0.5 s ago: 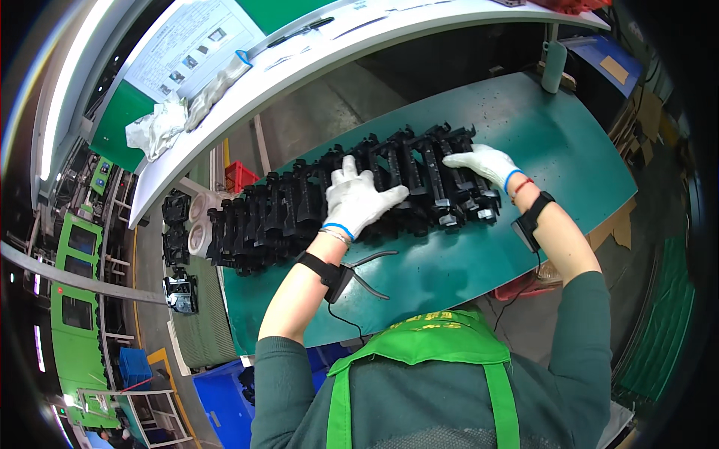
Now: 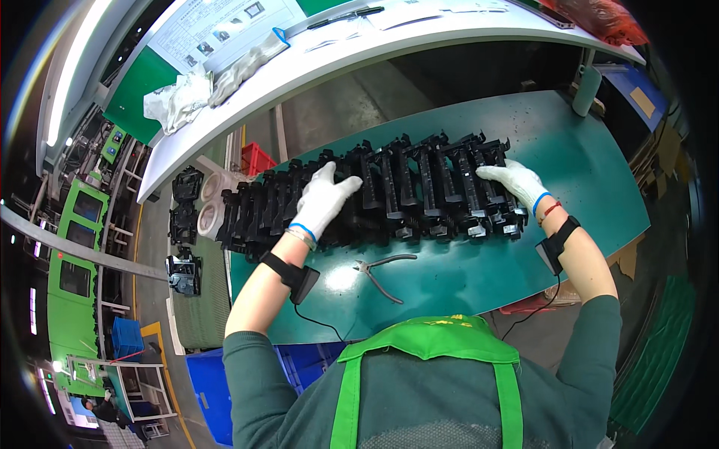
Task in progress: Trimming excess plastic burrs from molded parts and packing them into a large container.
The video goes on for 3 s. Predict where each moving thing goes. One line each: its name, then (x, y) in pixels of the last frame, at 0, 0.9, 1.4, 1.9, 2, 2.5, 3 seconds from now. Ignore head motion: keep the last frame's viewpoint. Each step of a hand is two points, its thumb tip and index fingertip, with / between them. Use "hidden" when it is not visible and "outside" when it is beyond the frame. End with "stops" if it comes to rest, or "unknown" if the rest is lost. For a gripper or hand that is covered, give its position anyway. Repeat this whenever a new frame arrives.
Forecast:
bunch of black molded plastic parts: (434, 190) (445, 183) (446, 182) (442, 182) (444, 183) (442, 186) (437, 191)
left hand: (360, 182)/(332, 160) (376, 164)/(375, 163) (387, 174)/(385, 177) (391, 162)/(389, 174) (390, 163)/(388, 175) (379, 180)/(381, 184) (383, 176)/(387, 183)
right hand: (481, 171)/(497, 173) (508, 165)/(514, 171) (500, 164)/(502, 173) (499, 173)/(514, 179) (501, 171)/(512, 180) (494, 177)/(496, 181) (486, 178)/(485, 185)

